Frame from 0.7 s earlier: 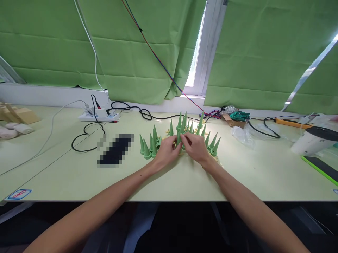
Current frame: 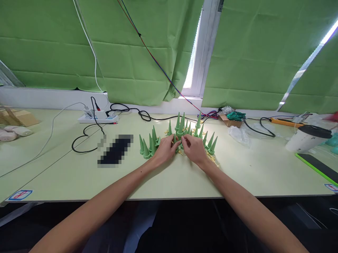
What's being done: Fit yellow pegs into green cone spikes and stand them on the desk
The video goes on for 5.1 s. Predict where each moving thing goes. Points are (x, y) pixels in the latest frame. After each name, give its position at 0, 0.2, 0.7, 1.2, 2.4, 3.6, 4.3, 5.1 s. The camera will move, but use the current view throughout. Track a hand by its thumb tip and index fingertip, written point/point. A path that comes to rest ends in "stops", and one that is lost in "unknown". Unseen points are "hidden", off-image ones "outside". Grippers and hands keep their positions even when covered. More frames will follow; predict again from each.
green cone spike: hidden hidden hidden hidden (174, 143) (172, 139) stops
left hand: (181, 141)/(178, 145) (181, 142)/(178, 145) (173, 129)/(173, 135) (175, 132)/(175, 135) (178, 144)/(174, 148) (178, 137)/(175, 141) stops
right hand: (183, 139)/(182, 143) (184, 145)/(183, 148) (171, 156)/(168, 155) (170, 161)/(171, 158) (182, 142)/(183, 146) (181, 140)/(181, 144) (181, 139)/(182, 145) (180, 139)/(182, 147)

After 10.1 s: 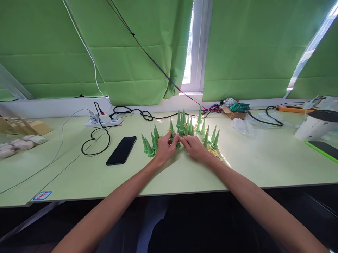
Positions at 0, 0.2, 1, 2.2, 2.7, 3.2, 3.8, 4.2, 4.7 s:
right hand: (180, 138)/(186, 147) (180, 137)/(185, 146) (179, 140)/(183, 144) (180, 136)/(186, 148) (180, 139)/(180, 140) (180, 139)/(180, 144) (180, 139)/(186, 149) (177, 141)/(179, 142) (178, 144)/(182, 150)

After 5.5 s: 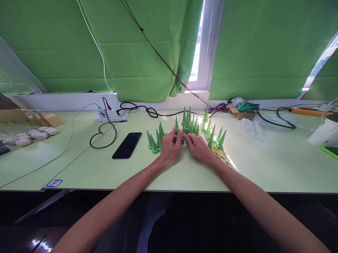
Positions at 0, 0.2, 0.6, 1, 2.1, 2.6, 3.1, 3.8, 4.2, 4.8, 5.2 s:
green cone spike: (178, 134) (178, 134) (182, 137) (185, 134) (187, 143) (188, 135) (187, 133) (183, 137) (185, 139) (185, 137) (186, 135)
left hand: (183, 132)/(182, 138) (183, 132)/(182, 139) (177, 131)/(184, 135) (175, 128)/(181, 138) (187, 136)/(184, 140) (187, 138)/(189, 133) (182, 134)/(182, 140) (180, 130)/(184, 146) (185, 132)/(183, 147) (187, 135)/(179, 144) (188, 137)/(180, 145)
right hand: (185, 136)/(189, 144) (185, 136)/(190, 145) (186, 133)/(190, 144) (190, 130)/(192, 140) (190, 131)/(196, 142) (191, 129)/(195, 143) (194, 130)/(195, 141) (188, 134)/(192, 143) stops

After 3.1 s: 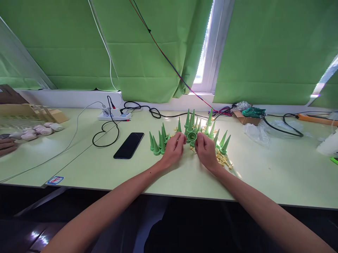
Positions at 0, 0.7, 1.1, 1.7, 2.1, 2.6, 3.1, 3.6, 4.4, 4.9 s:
green cone spike: (191, 136) (186, 141) (188, 142) (189, 140) (189, 139) (191, 141) (191, 140) (194, 141) (196, 140) (193, 146)
small yellow peg: hidden hidden hidden (191, 142) (192, 142) (193, 144) (195, 143) (197, 137) hidden hidden
left hand: (186, 137)/(186, 143) (183, 132)/(187, 149) (188, 135)/(186, 150) (191, 138)/(182, 147) (192, 140)/(183, 148) (193, 147)/(186, 150) (194, 147)/(187, 149) (195, 148)/(191, 148) (191, 135)/(188, 151) (192, 138)/(190, 151)
right hand: (199, 134)/(198, 145) (192, 137)/(195, 147) (193, 139)/(197, 149) (192, 139)/(196, 148) (193, 138)/(197, 149) (196, 140)/(197, 151) (197, 139)/(199, 150) (198, 137)/(200, 149) (201, 138)/(203, 148) (196, 139)/(201, 148)

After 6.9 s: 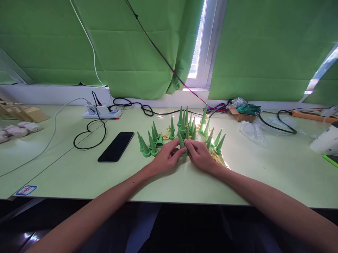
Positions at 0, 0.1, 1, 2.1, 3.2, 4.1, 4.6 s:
green cone spike: (182, 144) (183, 144) (180, 149) (180, 153) (177, 141) stops
small yellow peg: hidden hidden (183, 146) (182, 154) hidden hidden hidden
left hand: (186, 149)/(178, 153) (185, 149)/(180, 154) (181, 140)/(180, 149) (182, 143)/(180, 154) (181, 142)/(178, 144) (182, 142)/(178, 135) (183, 142)/(178, 134)
right hand: (185, 141)/(192, 153) (185, 141)/(193, 153) (183, 146)/(193, 154) (184, 157)/(191, 158) (189, 146)/(184, 145) (189, 149)/(184, 147) (194, 149)/(183, 147)

